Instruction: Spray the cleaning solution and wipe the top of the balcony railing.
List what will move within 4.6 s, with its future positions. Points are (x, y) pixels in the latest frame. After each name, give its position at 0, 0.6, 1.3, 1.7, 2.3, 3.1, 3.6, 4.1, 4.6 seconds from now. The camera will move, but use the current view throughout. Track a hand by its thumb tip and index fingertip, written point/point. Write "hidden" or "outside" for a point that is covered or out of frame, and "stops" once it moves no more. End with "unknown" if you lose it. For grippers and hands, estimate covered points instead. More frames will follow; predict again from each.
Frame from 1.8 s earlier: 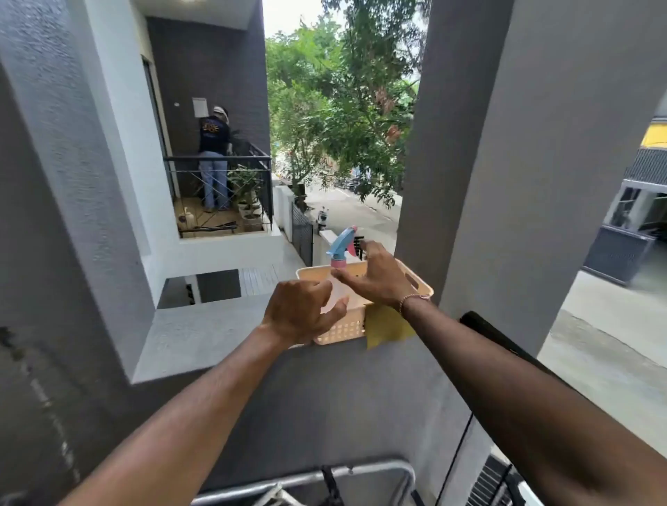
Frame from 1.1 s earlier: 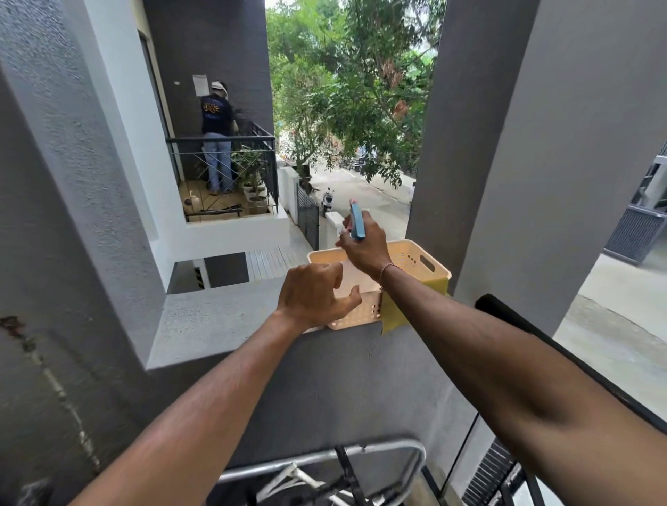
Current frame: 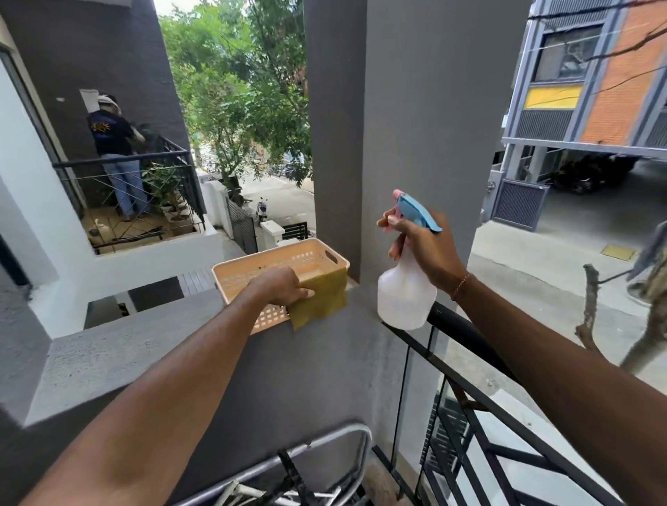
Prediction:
spray bottle with blue and pink trigger: (407, 276) (385, 332) (307, 340) (285, 354) (291, 366) (360, 412) (391, 399) (370, 367) (365, 360)
olive green cloth: (320, 296) (320, 296) (320, 296) (319, 294) (321, 297) (439, 426) (474, 441) (445, 380) (449, 366)
left hand: (312, 291)/(288, 297) (394, 340)/(372, 297) (326, 290)/(323, 297) (305, 294)/(290, 280) (304, 306)/(294, 304) (362, 350)/(362, 344) (396, 348)/(395, 343) (392, 328)/(388, 319) (384, 318)/(383, 312)
right hand: (394, 216)/(392, 202) (353, 279)/(378, 271) (346, 273)/(353, 284) (322, 283)/(343, 287) (320, 272)/(324, 269) (443, 399)/(438, 393) (484, 435)/(489, 425) (473, 369)/(460, 362) (478, 360)/(465, 351)

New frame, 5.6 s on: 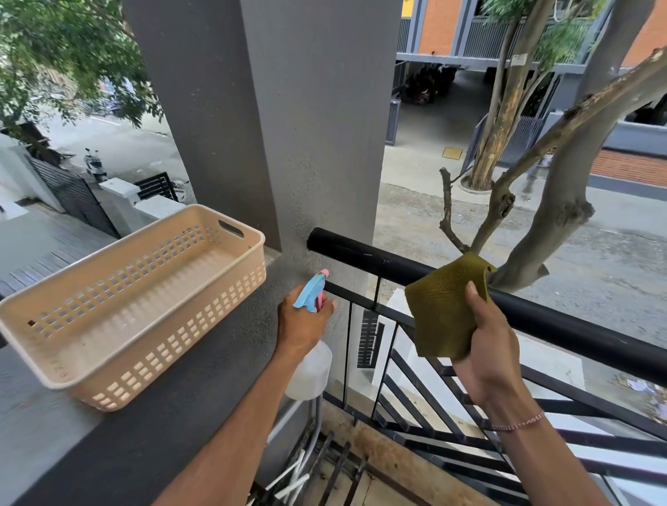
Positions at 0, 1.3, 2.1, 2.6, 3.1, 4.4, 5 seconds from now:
spray bottle with blue and pink trigger: (311, 359) (305, 354) (295, 344) (315, 342) (338, 350) (396, 371) (429, 400)
olive green cloth: (445, 307) (375, 281) (370, 259) (373, 256) (381, 279) (536, 260) (665, 286)
left hand: (332, 300)/(322, 296) (325, 300)/(314, 291) (310, 291)/(299, 285) (332, 291)/(324, 283) (357, 298)/(343, 285) (431, 319)/(419, 314) (465, 351)/(450, 341)
right hand: (470, 284)/(453, 276) (342, 250)/(354, 234) (309, 228)/(324, 240) (351, 263)/(346, 234) (357, 259)/(387, 263) (575, 229)/(531, 263) outside

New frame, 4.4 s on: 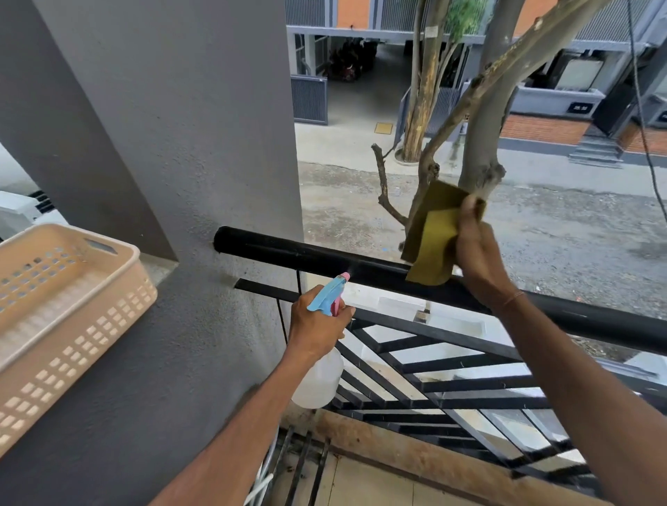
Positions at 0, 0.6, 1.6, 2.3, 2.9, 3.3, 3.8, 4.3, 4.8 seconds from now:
spray bottle with blue and pink trigger: (322, 365) (357, 387) (448, 399) (487, 419) (456, 421) (427, 389) (472, 401) (474, 417) (431, 444)
olive green cloth: (438, 232) (541, 242) (628, 316) outside (546, 307) (449, 283) (541, 310) (598, 320) (514, 392)
left hand: (351, 305)/(339, 302) (386, 331)/(371, 324) (495, 346)/(476, 334) (542, 365)/(516, 351) (491, 357)/(480, 354) (454, 325)/(443, 318) (508, 342)/(504, 341) (513, 359)/(504, 354) (459, 380)/(450, 365)
right hand: (465, 197)/(435, 234) (596, 208)/(545, 233) outside/(622, 282) outside/(656, 325) (500, 288)/(502, 295) (426, 302)/(424, 264) (560, 324)/(552, 288) (582, 323)/(594, 304) (551, 369)/(509, 374)

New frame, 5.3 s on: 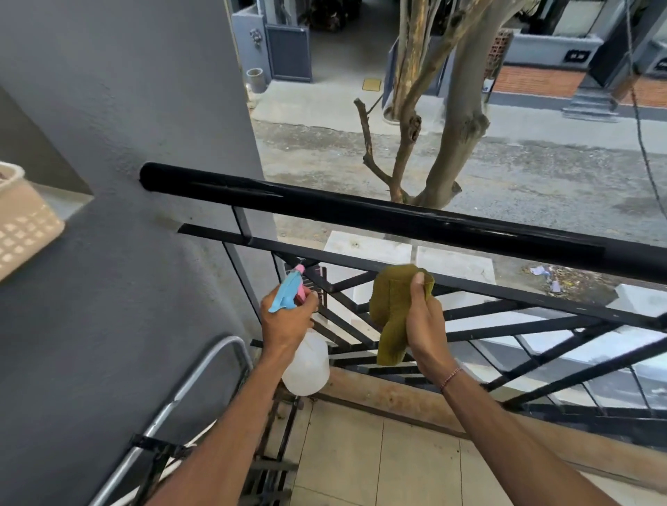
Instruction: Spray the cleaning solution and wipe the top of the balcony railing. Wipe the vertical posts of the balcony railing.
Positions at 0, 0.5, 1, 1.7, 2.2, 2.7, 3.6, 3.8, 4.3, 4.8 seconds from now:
spray bottle with blue and pink trigger: (306, 351) (240, 326) (218, 312) (206, 317) (195, 325) (202, 330) (251, 340) (252, 343) (257, 357) (262, 369)
olive green cloth: (395, 307) (299, 294) (255, 279) (204, 232) (186, 233) (191, 246) (269, 319) (270, 317) (272, 323) (285, 339)
left hand: (317, 294)/(308, 289) (230, 279)/(222, 283) (206, 269)/(198, 274) (198, 272)/(195, 275) (188, 278)/(183, 281) (198, 286)/(188, 282) (241, 301)/(236, 308) (243, 303)/(237, 309) (254, 314)/(248, 320) (255, 328)/(249, 334)
right hand: (419, 272)/(394, 285) (305, 270)/(293, 287) (260, 265)/(245, 275) (198, 248)/(203, 221) (197, 239)/(209, 224) (194, 258)/(189, 228) (271, 300)/(263, 291) (271, 300)/(266, 287) (271, 303)/(268, 306) (283, 317)/(279, 321)

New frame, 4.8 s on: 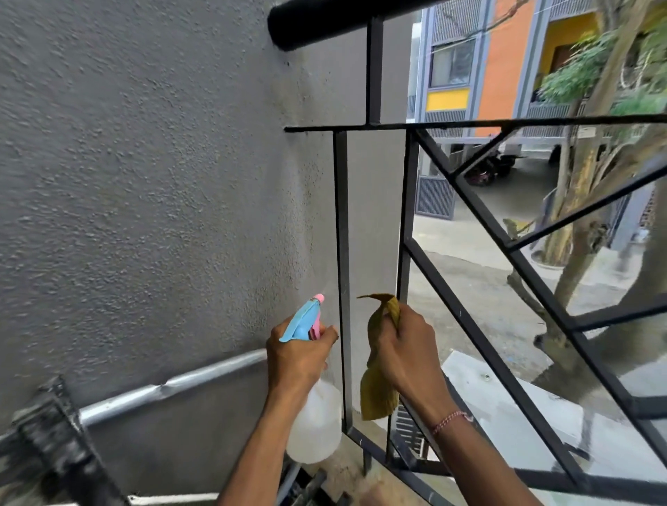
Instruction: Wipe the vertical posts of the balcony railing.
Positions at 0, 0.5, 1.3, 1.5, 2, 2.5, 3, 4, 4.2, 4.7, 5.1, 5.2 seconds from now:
spray bottle with blue and pink trigger: (317, 405) (317, 433) (317, 484) (316, 498) (315, 449) (302, 328) (301, 325) (297, 407) (299, 409) (318, 450) (330, 474) (332, 478)
olive green cloth: (378, 357) (376, 377) (377, 404) (376, 412) (345, 336) (330, 192) (337, 201) (327, 259) (324, 227) (333, 320) (340, 371) (341, 375)
left hand: (333, 322)/(319, 321) (336, 355)/(322, 351) (327, 402)/(315, 412) (327, 413)/(316, 421) (322, 373)/(309, 369) (306, 250)/(303, 254) (299, 249)/(301, 252) (295, 328)/(293, 327) (296, 327)/(294, 328) (315, 378)/(317, 378) (322, 405)/(324, 408) (323, 407)/(324, 414)
right hand: (387, 309)/(378, 317) (387, 332)/(376, 343) (388, 364)/(380, 377) (387, 370)/(381, 386) (366, 302)/(348, 317) (337, 142)/(333, 149) (325, 226)/(348, 187) (326, 224)/(324, 224) (335, 199)/(349, 182) (335, 312)/(338, 311) (337, 377)/(341, 378) (337, 384)/(341, 385)

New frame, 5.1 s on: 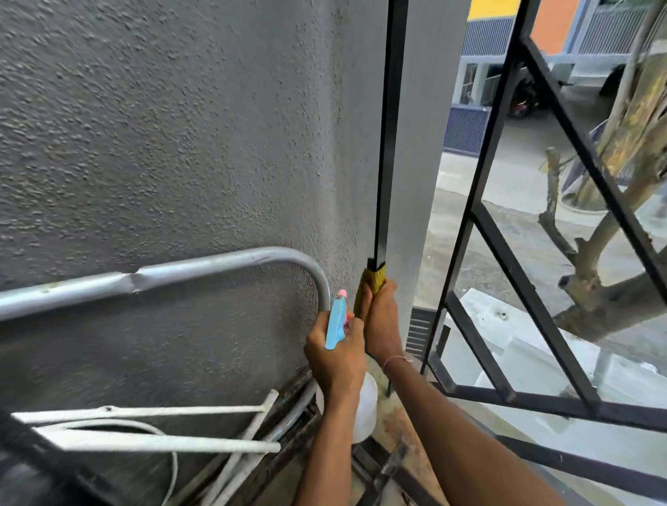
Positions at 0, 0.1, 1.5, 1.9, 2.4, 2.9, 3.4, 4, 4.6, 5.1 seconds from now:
spray bottle with blue and pink trigger: (361, 392) (363, 397) (354, 459) (355, 479) (357, 476) (356, 465) (357, 457) (357, 453) (363, 486) outside
olive green cloth: (370, 284) (371, 289) (425, 420) (425, 417) (426, 411) (377, 321) (384, 348) (381, 348) (404, 437) (500, 471)
left hand: (350, 318)/(353, 319) (351, 320)/(353, 327) (377, 386)/(353, 380) (376, 410)/(345, 389) (376, 409)/(347, 390) (365, 391)/(351, 381) (367, 381)/(355, 372) (375, 377)/(359, 373) (387, 412)/(375, 408) (433, 454)/(413, 432)
right hand: (365, 291)/(371, 292) (365, 298)/(370, 299) (442, 412)/(432, 420) (440, 409)/(432, 414) (431, 410)/(434, 400) (385, 354)/(386, 316) (387, 366)/(385, 347) (379, 375)/(379, 351) (415, 449)/(411, 434) (513, 486)/(494, 466)

